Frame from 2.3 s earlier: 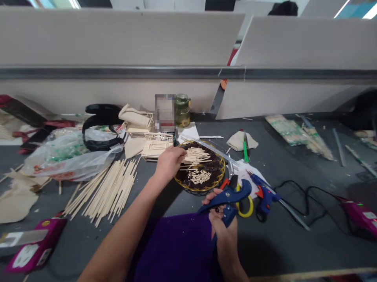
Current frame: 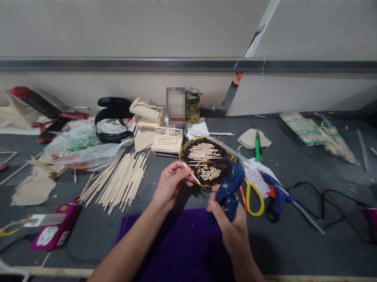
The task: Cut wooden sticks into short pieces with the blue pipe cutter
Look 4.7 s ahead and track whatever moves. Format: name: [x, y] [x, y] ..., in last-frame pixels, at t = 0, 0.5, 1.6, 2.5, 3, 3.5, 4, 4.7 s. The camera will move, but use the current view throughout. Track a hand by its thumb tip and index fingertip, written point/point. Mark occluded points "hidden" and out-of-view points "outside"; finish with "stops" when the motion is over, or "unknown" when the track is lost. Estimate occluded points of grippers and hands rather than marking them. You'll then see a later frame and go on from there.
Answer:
blue pipe cutter: [230, 188] [234, 180] [203, 195] [229, 183] [203, 191] [200, 192] [201, 192] [200, 189]
thin wooden stick: [191, 174] [201, 187] hidden [204, 194] hidden hidden hidden hidden
left hand: [193, 169]/[187, 170] [197, 188]/[199, 184] [194, 182]/[196, 186] [200, 194]/[205, 192] [194, 182]/[196, 187] [195, 184]/[200, 185] [196, 182]/[195, 192] [198, 179]/[197, 188]
right hand: [210, 198]/[213, 191] [212, 189]/[217, 183] [208, 208]/[206, 189] [212, 191]/[213, 185] [209, 205]/[206, 187] [208, 204]/[207, 183] [207, 203]/[204, 189] [206, 203]/[204, 195]

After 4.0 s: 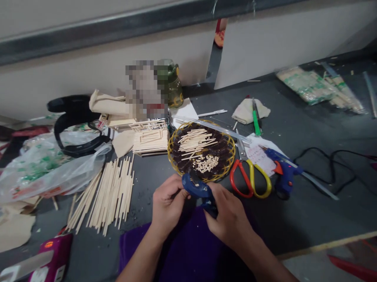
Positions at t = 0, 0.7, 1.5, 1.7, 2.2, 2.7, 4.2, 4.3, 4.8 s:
blue pipe cutter: [200, 192] [199, 186] [200, 187] [208, 182] [281, 172] [277, 171] [263, 185] stops
thin wooden stick: hidden hidden [181, 173] [179, 175] [192, 162] hidden hidden [175, 169] [191, 181]
left hand: [190, 185]/[192, 197] [192, 181]/[194, 191] [180, 176]/[182, 175] [191, 180]/[187, 171] [193, 163]/[193, 159] [221, 162]/[219, 162] unknown
right hand: [209, 202]/[203, 188] [208, 200]/[204, 192] [208, 201]/[201, 188] [211, 197]/[208, 187] [256, 178]/[258, 169] [248, 181]/[250, 178] [234, 200]/[234, 185] [234, 197]/[234, 183] [232, 197]/[234, 181]

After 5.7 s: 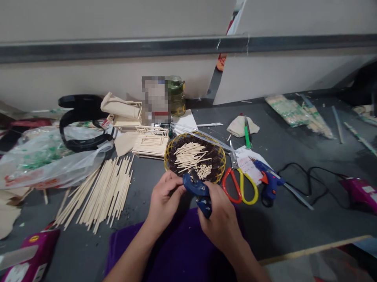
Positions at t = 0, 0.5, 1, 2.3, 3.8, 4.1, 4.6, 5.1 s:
blue pipe cutter: [198, 190] [196, 193] [196, 194] [196, 189] [196, 189] [195, 191] [195, 190] [207, 184]
left hand: [185, 184]/[190, 188] [187, 187]/[194, 190] [188, 187]/[193, 196] [189, 185]/[198, 188] [185, 180]/[188, 181] [186, 185]/[190, 194] [186, 186]/[192, 188] [186, 186]/[190, 183]
right hand: [202, 203]/[200, 185] [203, 205]/[201, 184] [204, 206]/[199, 194] [203, 202]/[200, 197] [205, 198]/[204, 181] [201, 200]/[199, 186] [201, 200]/[199, 186] [207, 195]/[208, 180]

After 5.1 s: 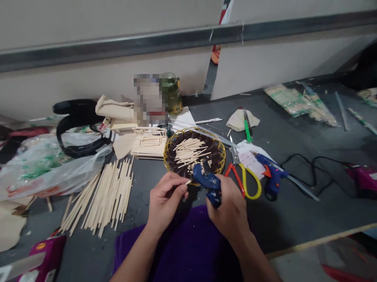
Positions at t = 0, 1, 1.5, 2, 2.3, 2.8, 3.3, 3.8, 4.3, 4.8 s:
blue pipe cutter: [208, 183] [196, 194] [195, 190] [196, 189] [195, 185] stops
left hand: [187, 186]/[190, 182] [188, 187]/[190, 198] [190, 182]/[189, 194] [190, 182]/[190, 191] [190, 183]/[190, 190] [189, 183]/[189, 188] [187, 182]/[189, 188] [186, 182]/[187, 188] [187, 182]/[188, 187] [186, 179]/[186, 183]
right hand: [209, 194]/[209, 178] [203, 204]/[199, 186] [203, 202]/[200, 194] [204, 201]/[200, 193] [203, 198]/[204, 193] [202, 198]/[201, 191] stops

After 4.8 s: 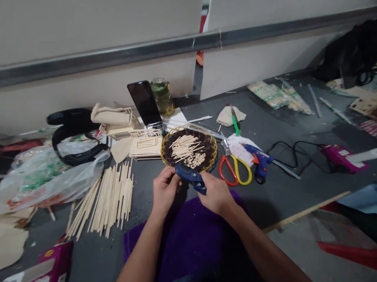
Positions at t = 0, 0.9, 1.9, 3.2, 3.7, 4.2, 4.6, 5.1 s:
blue pipe cutter: [191, 177] [192, 184] [191, 184] [191, 179] [190, 176] [190, 178] [190, 178] [190, 185]
left hand: [183, 172]/[184, 176] [185, 181]/[188, 187] [183, 179]/[187, 184] [183, 177]/[186, 181] [181, 173]/[183, 180] [183, 173]/[184, 180] [184, 174]/[185, 181] [183, 176]/[185, 178]
right hand: [201, 188]/[198, 181] [201, 192]/[197, 182] [198, 194]/[197, 192] [197, 190]/[195, 185] [197, 188]/[194, 183] [198, 190]/[196, 184] [199, 188]/[197, 179] [200, 189]/[197, 179]

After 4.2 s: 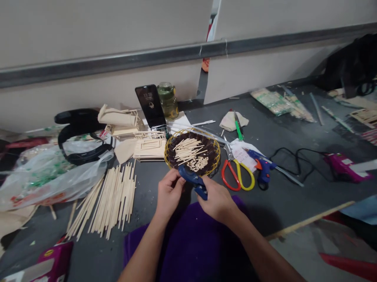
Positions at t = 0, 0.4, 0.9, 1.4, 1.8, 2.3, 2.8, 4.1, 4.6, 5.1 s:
blue pipe cutter: [193, 181] [193, 181] [194, 188] [209, 178] [195, 182] [196, 183] [195, 184] [193, 182] [192, 179] [193, 178]
left hand: [187, 176]/[188, 182] [188, 177]/[189, 183] [187, 178]/[189, 180] [186, 177]/[188, 175] [187, 180]/[190, 184] [187, 179]/[189, 191] [190, 181]/[192, 186] [188, 179]/[190, 189] [187, 177]/[187, 182] [186, 177]/[187, 182]
right hand: [201, 193]/[199, 187] [202, 191]/[200, 182] [203, 192]/[200, 182] [206, 186]/[206, 179] [202, 190]/[200, 180] [202, 191]/[200, 182] [202, 192]/[200, 182] [200, 193]/[199, 188] [199, 191]/[199, 186] [200, 189]/[198, 185]

